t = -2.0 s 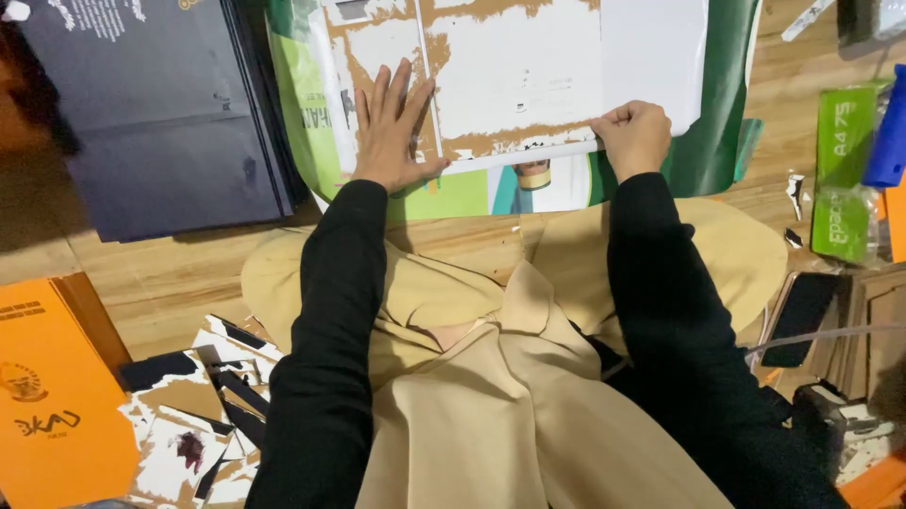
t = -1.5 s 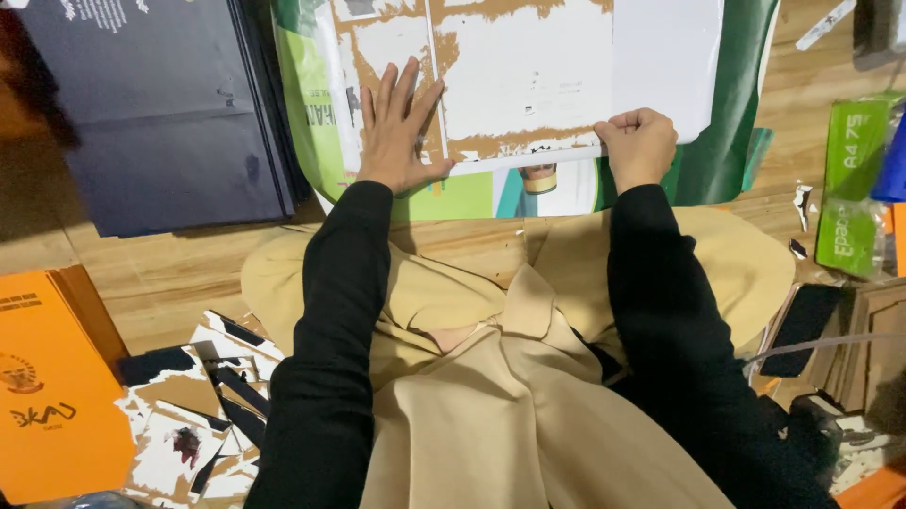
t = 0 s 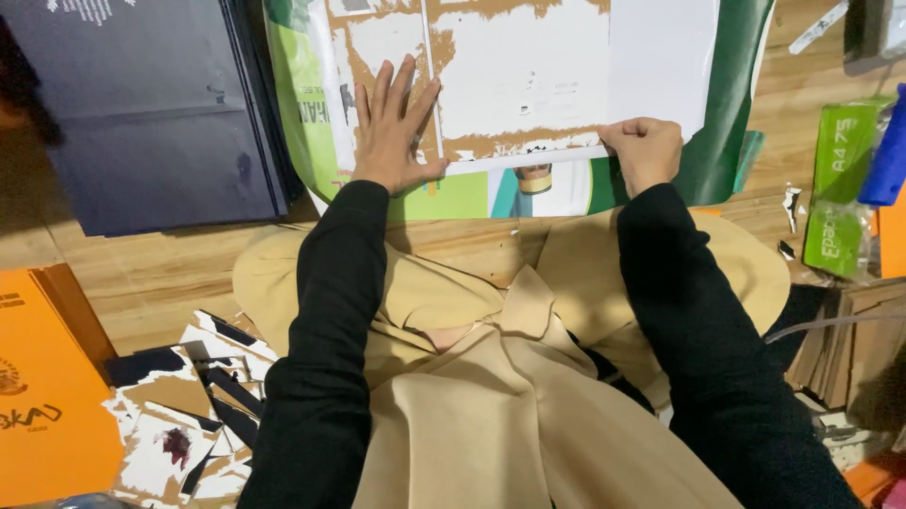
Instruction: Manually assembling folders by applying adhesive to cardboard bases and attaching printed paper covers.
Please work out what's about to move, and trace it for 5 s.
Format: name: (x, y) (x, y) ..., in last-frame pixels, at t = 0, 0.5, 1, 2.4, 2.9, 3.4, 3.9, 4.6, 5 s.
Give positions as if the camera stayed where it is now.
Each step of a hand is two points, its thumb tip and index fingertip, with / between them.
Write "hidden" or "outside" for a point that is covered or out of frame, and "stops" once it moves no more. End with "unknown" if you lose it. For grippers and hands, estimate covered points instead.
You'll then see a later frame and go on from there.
large peeled cardboard panel: (520, 71) (520, 70) (519, 71) (520, 70) (519, 70) (520, 62) (533, 49) stops
left hand: (439, 167)/(438, 82) (437, 168)/(439, 81) (439, 167)/(438, 84) (437, 169)/(437, 82) (436, 168)/(435, 82) (444, 159)/(424, 77) (456, 190)/(436, 142) stops
right hand: (605, 133)/(612, 138) (604, 135)/(611, 142) (603, 137)/(610, 142) (601, 138)/(607, 145) (600, 138)/(607, 144) (603, 131)/(610, 139) (618, 127)/(619, 130) (624, 147)/(617, 132) (626, 145)/(619, 124)

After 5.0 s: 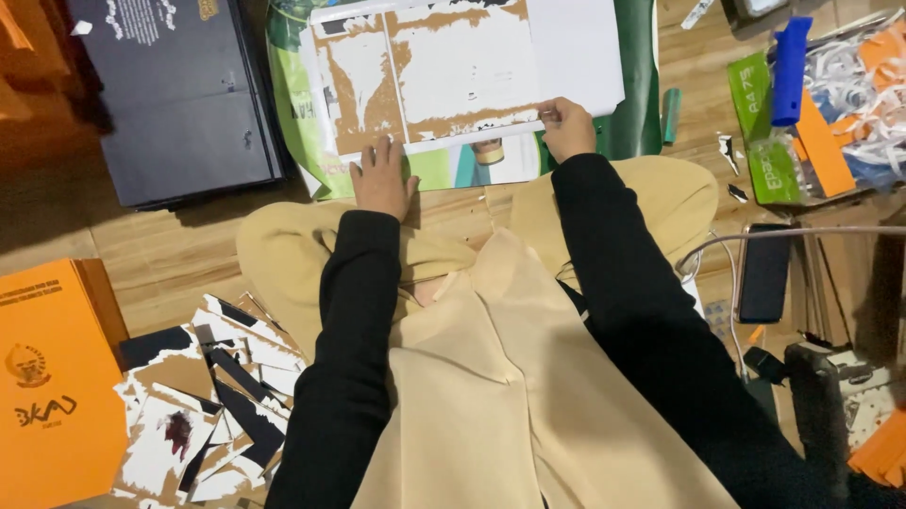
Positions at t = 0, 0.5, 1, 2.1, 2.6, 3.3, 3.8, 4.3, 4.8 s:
cardboard panel with dark red stain: (167, 443) (167, 443) (147, 435) (216, 167) (577, 45) (554, 76) (552, 81) stops
left hand: (415, 179)/(396, 143) (412, 177)/(396, 149) (206, 357)/(139, 388) (209, 208)/(188, 201) (528, 84)/(512, 28) (528, 117)/(518, 51) stops
right hand: (550, 126)/(541, 110) (545, 127)/(528, 121) (529, 129)/(526, 118) (485, 131)/(468, 104) (607, 69)/(610, 44) (585, 89)/(595, 54) (581, 92)/(593, 61) stops

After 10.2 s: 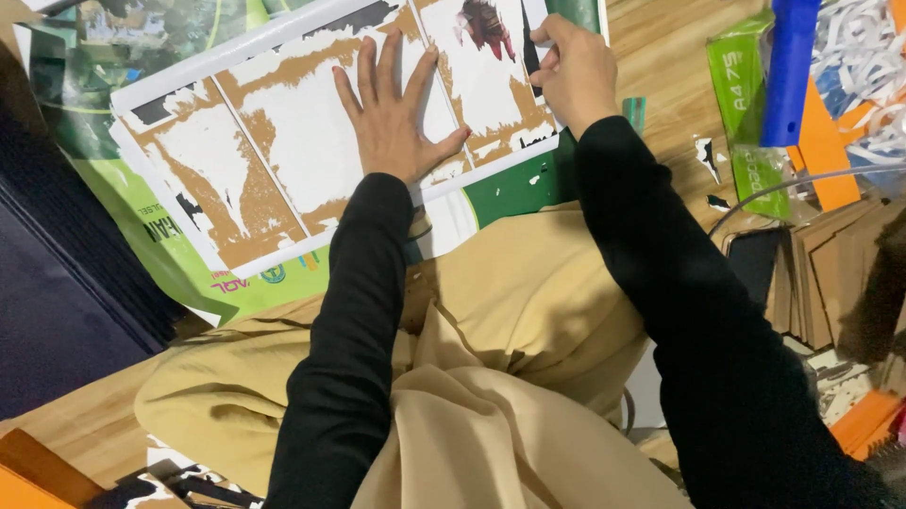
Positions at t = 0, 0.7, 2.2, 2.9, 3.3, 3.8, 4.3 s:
white-backed navy paper cover: (343, 115) (343, 115) (343, 115) (343, 115) (343, 115) (353, 100) (349, 102)
left hand: (466, 128)/(431, 48) (468, 129)/(432, 48) (291, 174)/(221, 147) (253, 144)/(182, 107) (325, 187)/(265, 121) (372, 179)/(373, 160) (386, 198)/(365, 180)
right hand: (545, 73)/(536, 42) (539, 72)/(537, 43) (382, 107)/(414, 33) (334, 124)/(345, 50) (346, 136)/(341, 75) (438, 178)/(426, 162) (428, 168)/(419, 152)

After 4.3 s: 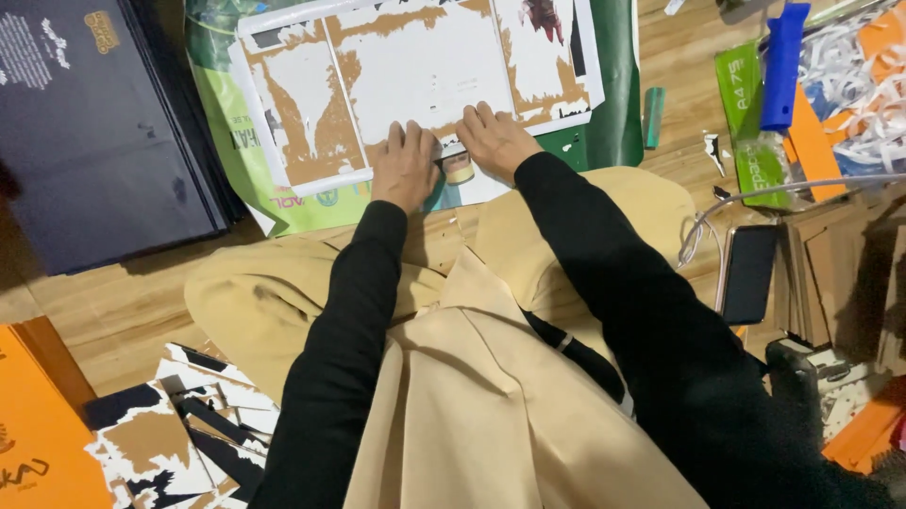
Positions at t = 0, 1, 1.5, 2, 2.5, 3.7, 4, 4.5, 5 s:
left hand: (434, 159)/(422, 138) (461, 155)/(423, 129) (486, 157)/(443, 121) (488, 143)/(466, 113) (520, 128)/(495, 91) (516, 123)/(490, 99) (481, 139)/(453, 111) (442, 138)/(423, 127) (442, 140)/(422, 130)
right hand: (474, 137)/(468, 124) (471, 158)/(482, 117) (508, 145)/(515, 103) (554, 130)/(556, 84) (577, 111)/(583, 66) (563, 114)/(584, 76) (565, 112)/(587, 74) (557, 110)/(553, 89) (452, 169)/(496, 122)

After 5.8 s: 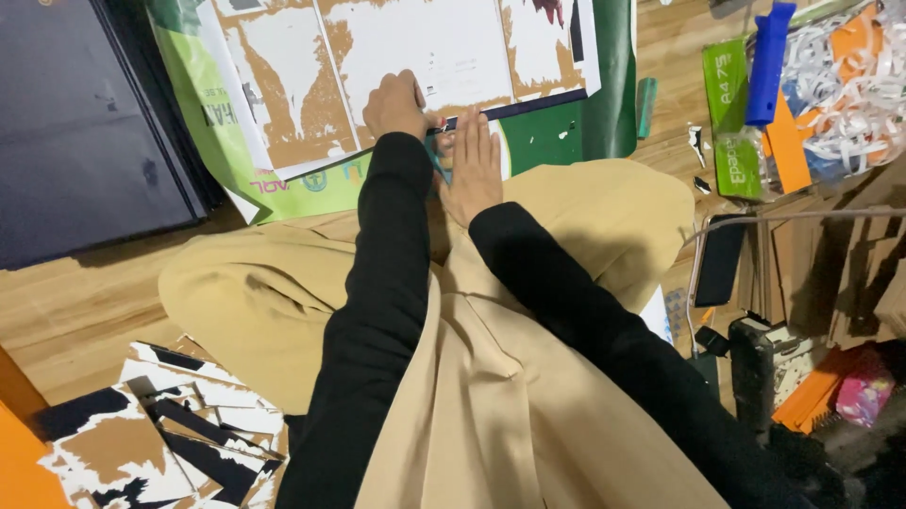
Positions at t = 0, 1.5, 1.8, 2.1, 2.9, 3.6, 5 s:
left hand: (432, 120)/(416, 108) (351, 160)/(332, 149) (333, 152)/(324, 153) (327, 150)/(320, 150) (302, 191)/(303, 182) (309, 196)/(284, 137) (243, 40)/(226, 2)
right hand: (435, 169)/(467, 117) (382, 146)/(400, 137) (389, 140)/(403, 136) (384, 134)/(403, 137) (409, 165)/(408, 148) (405, 146)/(404, 135) outside

